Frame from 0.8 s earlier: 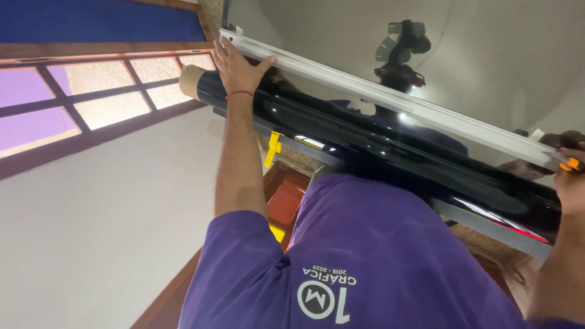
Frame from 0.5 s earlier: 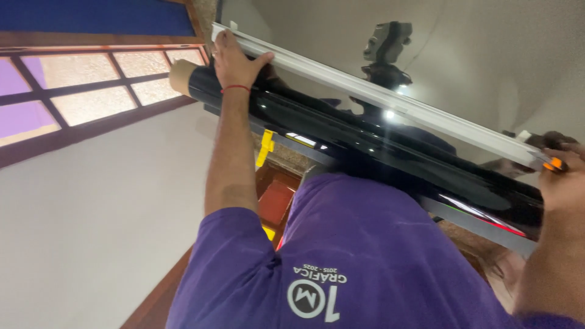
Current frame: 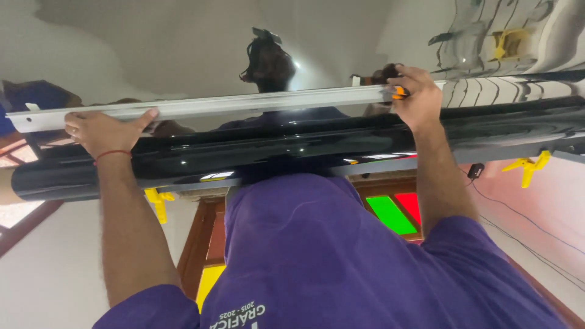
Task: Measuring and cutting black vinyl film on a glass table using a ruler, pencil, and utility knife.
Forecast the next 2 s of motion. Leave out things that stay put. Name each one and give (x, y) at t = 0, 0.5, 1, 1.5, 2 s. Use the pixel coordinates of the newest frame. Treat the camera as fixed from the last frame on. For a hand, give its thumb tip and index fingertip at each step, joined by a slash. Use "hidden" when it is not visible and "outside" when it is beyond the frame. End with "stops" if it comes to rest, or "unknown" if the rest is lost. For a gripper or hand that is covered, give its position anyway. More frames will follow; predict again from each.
orange utility knife: (399, 92) (493, 82) (501, 92) (242, 105) (75, 112)
long silver metal ruler: (233, 103) (234, 105) (236, 107) (250, 133) (226, 134)
left hand: (156, 110)/(81, 119) (149, 113)/(86, 125) (151, 114)/(78, 128) (175, 139)/(95, 142) (218, 130)/(130, 114)
right hand: (389, 84)/(390, 81) (471, 81)/(475, 70) (487, 79)/(492, 75) (254, 124)/(241, 95) (102, 115)/(64, 100)

